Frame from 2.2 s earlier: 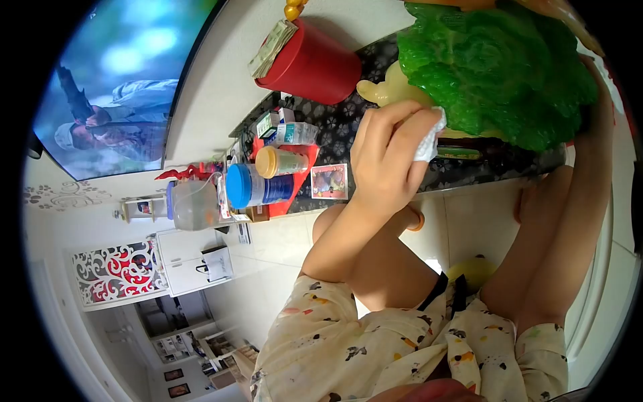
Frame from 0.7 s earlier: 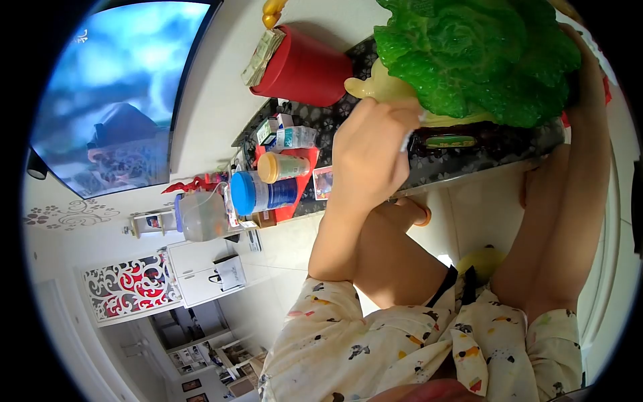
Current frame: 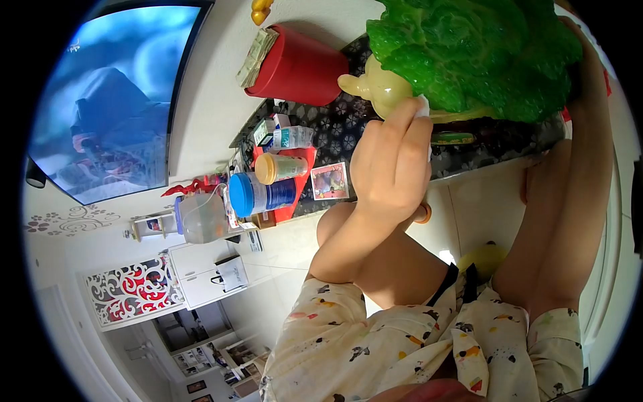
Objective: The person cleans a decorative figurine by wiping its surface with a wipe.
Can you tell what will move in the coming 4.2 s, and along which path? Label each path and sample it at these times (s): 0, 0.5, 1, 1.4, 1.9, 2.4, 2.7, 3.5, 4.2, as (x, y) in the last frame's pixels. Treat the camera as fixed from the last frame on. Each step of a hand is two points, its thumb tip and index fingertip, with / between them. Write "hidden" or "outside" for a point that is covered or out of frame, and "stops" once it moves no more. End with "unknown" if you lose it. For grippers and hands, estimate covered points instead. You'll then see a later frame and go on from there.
white wipe: (423, 108) (424, 103) (412, 147) (432, 150) (439, 158) (394, 151) (430, 152) (414, 153) hidden
left hand: (410, 126)/(421, 113) (409, 124)/(425, 109) (410, 126)/(409, 120) (424, 138)/(429, 128) (419, 143)/(438, 130) (406, 124)/(388, 125) (420, 135)/(430, 131) (429, 128)/(416, 127) (398, 142)/(422, 130)

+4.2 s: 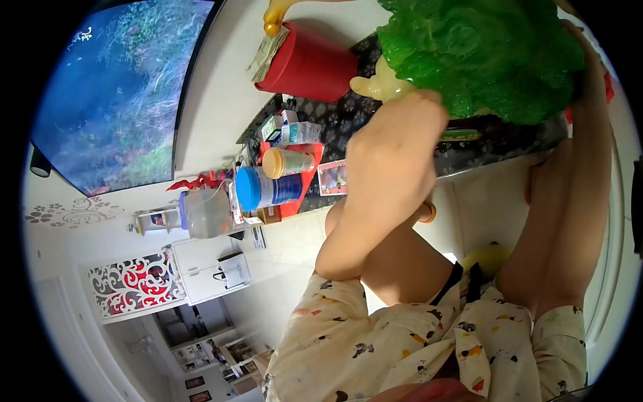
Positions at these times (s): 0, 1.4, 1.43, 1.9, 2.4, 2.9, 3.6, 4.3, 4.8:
white wipe: hidden (435, 100) (439, 98) (428, 105) (416, 134) (464, 139) (453, 142) (458, 107) (424, 125)
left hand: (407, 132)/(429, 121) (428, 114)/(436, 110) (429, 116)/(440, 110) (446, 130)/(458, 110) (427, 112)/(416, 101) (435, 131)/(447, 111) (434, 126)/(450, 115) (442, 118)/(468, 105) (424, 111)/(427, 102)

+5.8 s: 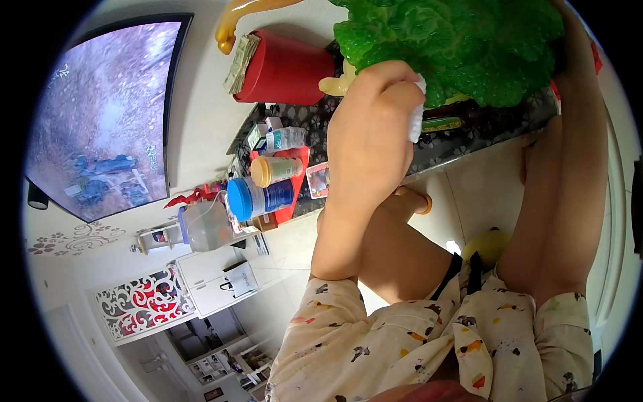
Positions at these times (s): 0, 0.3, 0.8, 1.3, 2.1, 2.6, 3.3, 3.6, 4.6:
white wipe: (417, 113) (440, 128) (404, 129) (433, 130) (409, 91) (458, 141) (395, 99) (400, 98) (417, 97)
left hand: (391, 104)/(414, 90) (406, 114)/(432, 92) (406, 109)/(391, 92) (419, 124)/(431, 98) (422, 128)/(447, 97) (474, 178)/(486, 166) (422, 126)/(438, 99) (439, 122)/(442, 95) (438, 120)/(453, 101)

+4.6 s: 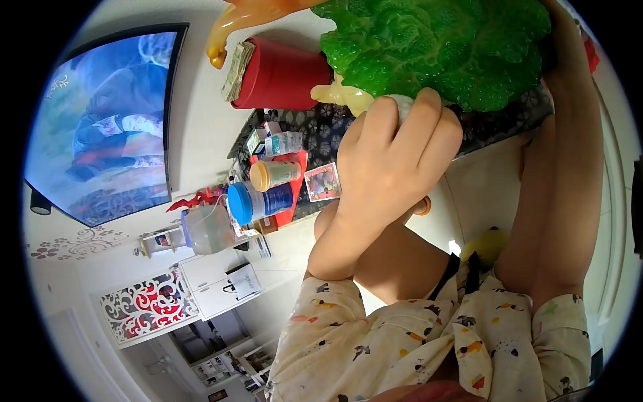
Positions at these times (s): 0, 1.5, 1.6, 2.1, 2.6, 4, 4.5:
white wipe: (401, 106) (397, 97) (394, 94) (435, 128) (383, 153) (394, 113) (390, 128)
left hand: (423, 127)/(436, 108) (410, 125)/(430, 96) (408, 120)/(430, 94) (407, 135)/(423, 96) (360, 157)/(381, 119) (420, 133)/(432, 108) (415, 153)/(427, 132)

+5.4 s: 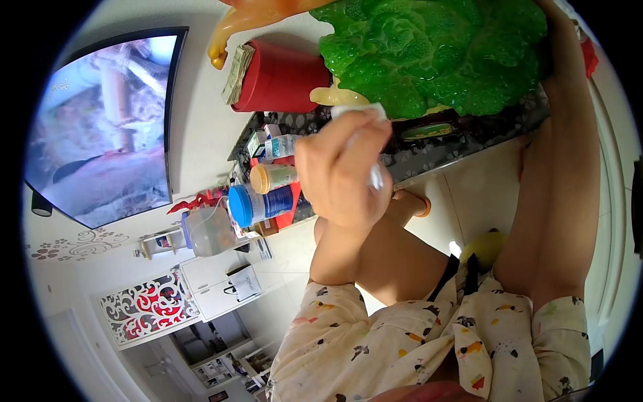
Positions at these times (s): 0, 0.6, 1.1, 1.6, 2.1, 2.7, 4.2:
white wipe: (366, 116) (415, 124) (415, 137) (389, 131) (446, 109) (440, 125) (439, 120)
left hand: (362, 138)/(383, 124) (391, 116)/(407, 90) (393, 122)/(413, 107) (387, 118)/(394, 94) (398, 112)/(414, 80) (397, 130)/(410, 95) (409, 115)/(415, 92)

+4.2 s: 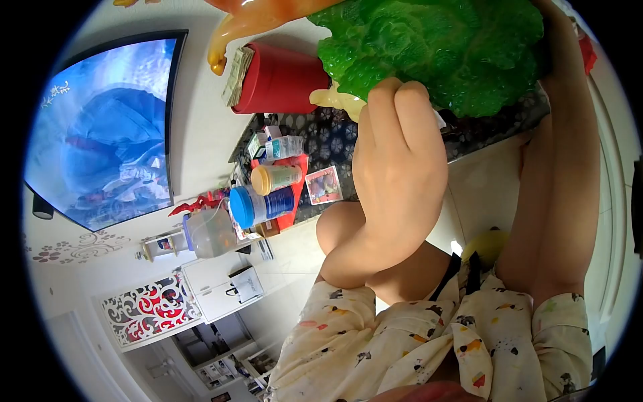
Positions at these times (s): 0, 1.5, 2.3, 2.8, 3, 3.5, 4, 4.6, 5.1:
white wipe: (439, 120) (427, 110) (358, 128) (392, 110) (423, 112) (428, 104) (342, 126) (418, 115) (366, 130)
left hand: (409, 115)/(414, 91) (392, 121)/(406, 88) (353, 129)/(352, 95) (378, 100)/(366, 87) (387, 116)/(393, 93) (390, 124)/(399, 85) (358, 96)/(315, 100) (391, 111)/(392, 98) (376, 111)/(348, 109)

